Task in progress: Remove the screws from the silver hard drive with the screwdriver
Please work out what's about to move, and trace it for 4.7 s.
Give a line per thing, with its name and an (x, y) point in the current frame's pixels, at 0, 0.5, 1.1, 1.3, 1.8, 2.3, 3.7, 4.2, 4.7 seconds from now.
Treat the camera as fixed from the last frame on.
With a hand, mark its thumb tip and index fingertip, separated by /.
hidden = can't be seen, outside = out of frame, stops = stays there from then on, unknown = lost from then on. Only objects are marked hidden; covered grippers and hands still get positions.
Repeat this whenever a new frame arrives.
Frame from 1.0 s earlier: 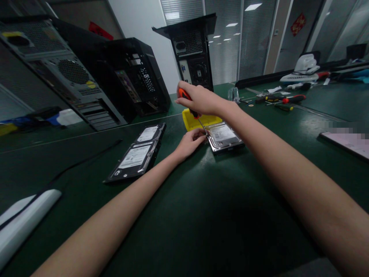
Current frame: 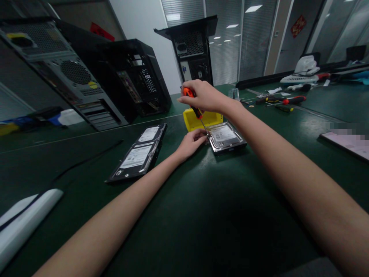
right hand: (180, 101)/(185, 101) (181, 100)/(185, 100) (181, 100)/(183, 100) (180, 101)/(183, 101) (185, 98)/(185, 97) (183, 100)/(183, 97) (183, 100)/(183, 95) (186, 96)/(185, 94) (184, 96)/(184, 95)

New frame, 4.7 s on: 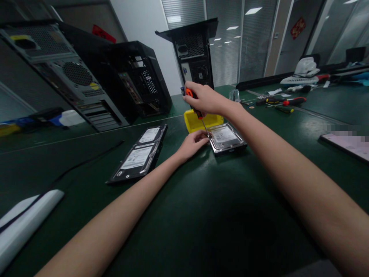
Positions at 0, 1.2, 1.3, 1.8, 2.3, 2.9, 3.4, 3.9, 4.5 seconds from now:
orange and black screwdriver: (198, 112) (196, 114) (196, 114) (196, 114) (194, 116) (188, 122) (202, 110) stops
right hand: (185, 98)/(185, 96) (180, 101)/(182, 99) (180, 101)/(182, 100) (180, 101)/(182, 98) (179, 105)/(180, 98) (170, 114)/(170, 107) (187, 96)/(192, 96) (188, 93)/(192, 92) (187, 92)/(191, 92)

